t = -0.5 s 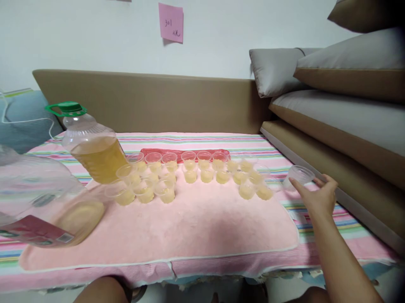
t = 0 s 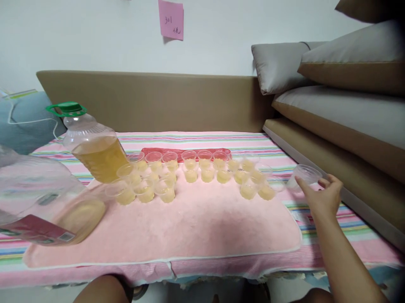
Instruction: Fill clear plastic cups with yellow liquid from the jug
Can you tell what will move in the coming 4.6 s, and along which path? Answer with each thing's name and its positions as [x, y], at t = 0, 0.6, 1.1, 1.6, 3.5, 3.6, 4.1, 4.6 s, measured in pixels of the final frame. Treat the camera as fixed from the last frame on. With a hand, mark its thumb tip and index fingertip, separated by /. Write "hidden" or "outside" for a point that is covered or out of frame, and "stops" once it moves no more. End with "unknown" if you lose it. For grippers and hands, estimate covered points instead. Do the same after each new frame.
stack of empty clear plastic cups: [304, 178] [307, 195] [220, 220] [217, 220] [301, 178] stops
right hand: [296, 177]/[326, 175] [292, 206]/[351, 191] [218, 235]/[238, 207] [219, 232]/[231, 214] [289, 177]/[322, 177] [289, 177]/[322, 177] [286, 181]/[323, 178] [312, 180]/[354, 182]

